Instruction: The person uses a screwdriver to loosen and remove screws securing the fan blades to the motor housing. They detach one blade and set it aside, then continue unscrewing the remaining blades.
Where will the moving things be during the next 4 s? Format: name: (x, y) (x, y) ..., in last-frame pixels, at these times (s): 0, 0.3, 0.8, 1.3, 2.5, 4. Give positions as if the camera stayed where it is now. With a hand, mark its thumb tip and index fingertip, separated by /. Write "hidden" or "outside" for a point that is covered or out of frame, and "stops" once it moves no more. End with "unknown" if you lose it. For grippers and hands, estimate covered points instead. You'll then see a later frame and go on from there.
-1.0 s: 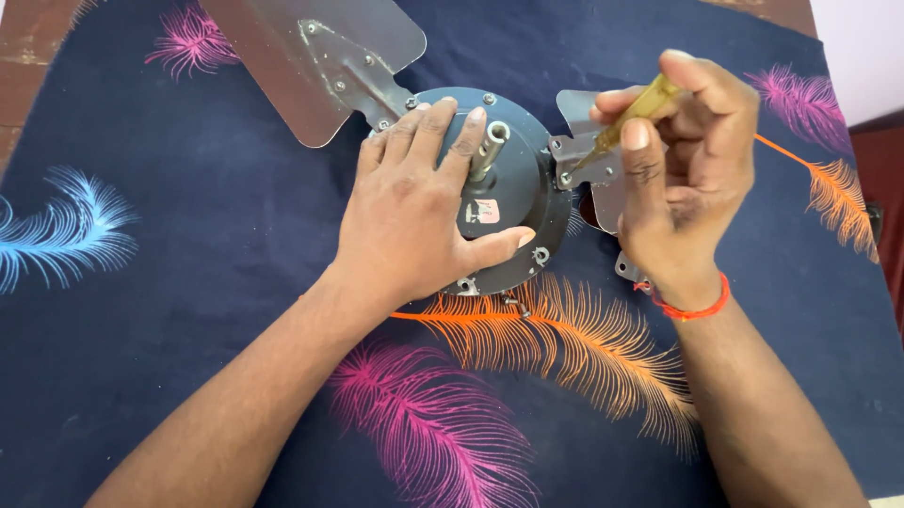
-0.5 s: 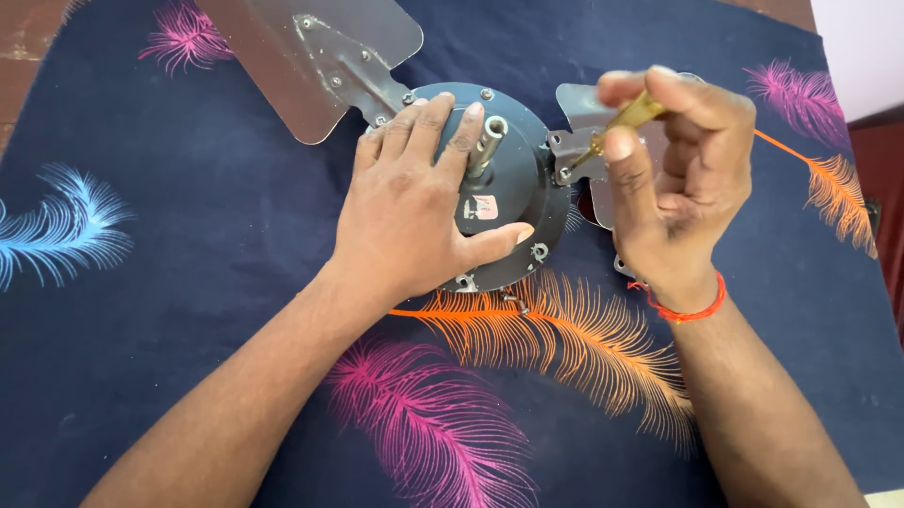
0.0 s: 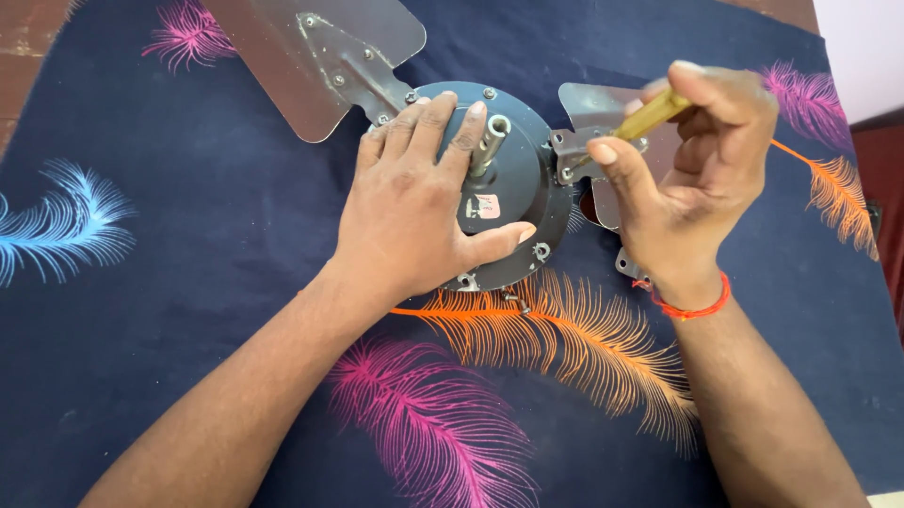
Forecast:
yellow-handled screwdriver: (638, 123) (633, 121) (639, 121) (692, 93) (579, 261) (712, 283)
small metal screw: (566, 174) (566, 172) (566, 172) (508, 322) stops
right hand: (604, 129)/(687, 75) (612, 138)/(677, 79) (598, 137)/(685, 75) (671, 103)/(727, 48) (550, 301)/(540, 272) (665, 259)/(663, 230)

